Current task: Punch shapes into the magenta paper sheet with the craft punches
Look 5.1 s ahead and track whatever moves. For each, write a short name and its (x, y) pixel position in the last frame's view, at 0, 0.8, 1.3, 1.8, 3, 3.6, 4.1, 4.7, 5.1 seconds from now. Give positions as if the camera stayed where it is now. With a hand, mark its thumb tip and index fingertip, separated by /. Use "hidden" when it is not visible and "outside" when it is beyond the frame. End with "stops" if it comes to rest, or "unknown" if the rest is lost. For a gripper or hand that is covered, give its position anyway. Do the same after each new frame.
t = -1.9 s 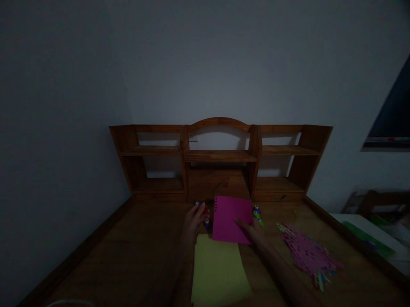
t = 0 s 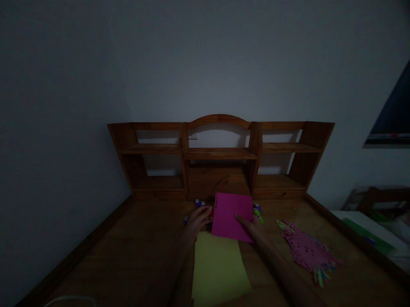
left hand: (211, 209)/(212, 208) (214, 212)/(215, 211) (216, 214)/(216, 211) stops

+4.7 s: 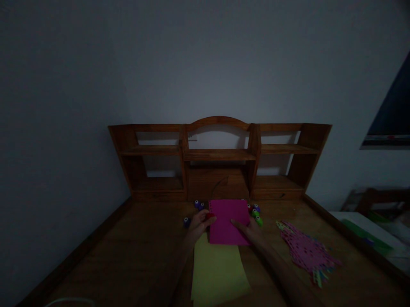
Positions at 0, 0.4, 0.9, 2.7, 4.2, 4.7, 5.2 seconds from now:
magenta paper sheet: (229, 222) (228, 220) (230, 217) (232, 215) (252, 204) stops
red craft punch: (209, 216) (209, 215) (208, 214) hidden (201, 214) stops
right hand: (234, 219)/(234, 214) (235, 219)/(233, 213) (237, 217)/(234, 216) (238, 215)/(237, 214) (251, 209)/(250, 207) (250, 209)/(248, 206) (250, 208)/(247, 205)

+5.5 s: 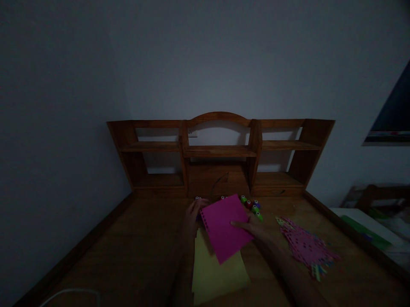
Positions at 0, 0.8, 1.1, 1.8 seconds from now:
magenta paper sheet: (226, 227) (190, 194) (196, 192) (208, 193)
left hand: (201, 200)/(208, 202) (190, 199)/(193, 199) (199, 200)/(200, 201) (206, 203)/(207, 202)
right hand: (234, 223)/(232, 220) (265, 201)/(263, 199) (249, 206)/(248, 205) (196, 304)/(190, 273)

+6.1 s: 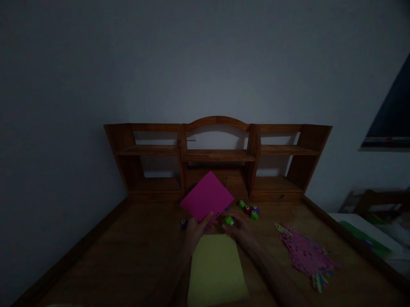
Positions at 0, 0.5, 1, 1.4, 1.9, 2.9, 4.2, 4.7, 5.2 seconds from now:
magenta paper sheet: (208, 199) (214, 202) (215, 201) (218, 203) stops
left hand: (214, 213)/(212, 218) (217, 217)/(215, 221) (219, 219)/(218, 226) (218, 220)/(217, 226) (218, 220)/(217, 226) (219, 221)/(217, 226) (221, 222)/(219, 230) stops
right hand: (224, 225)/(224, 216) (226, 230)/(225, 219) (225, 229)/(225, 218) (225, 228)/(224, 219) (226, 227)/(223, 220) (224, 230)/(223, 222) (228, 226)/(227, 223) stops

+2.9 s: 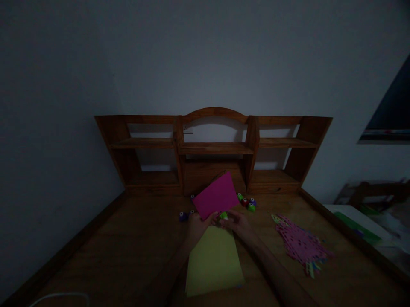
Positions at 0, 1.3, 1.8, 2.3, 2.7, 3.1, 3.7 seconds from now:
right hand: (221, 222)/(221, 215) (226, 218)/(224, 216) (226, 216)/(224, 217) (226, 214)/(224, 219) (226, 214)/(227, 222) (226, 214)/(224, 218) (225, 214)/(224, 218)

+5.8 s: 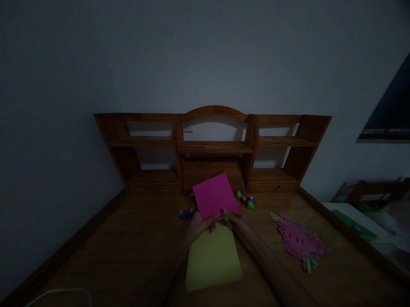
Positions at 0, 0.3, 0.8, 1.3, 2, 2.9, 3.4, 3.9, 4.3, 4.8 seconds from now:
magenta paper sheet: (215, 199) (217, 199) (218, 196) (211, 189) (215, 193) (209, 190) (210, 190) (203, 188) (204, 189) (210, 190)
green craft punch: hidden (227, 218) (226, 216) (230, 212) (234, 208) (238, 206) (238, 206) (237, 209) (234, 211) (235, 213)
left hand: (218, 215)/(215, 222) (220, 214)/(218, 222) (219, 215)/(218, 219) (211, 207)/(213, 213) (213, 209)/(213, 216) (212, 206)/(213, 216) (207, 204)/(212, 215) (200, 200)/(207, 211) (208, 204)/(211, 213) (213, 209)/(214, 216)

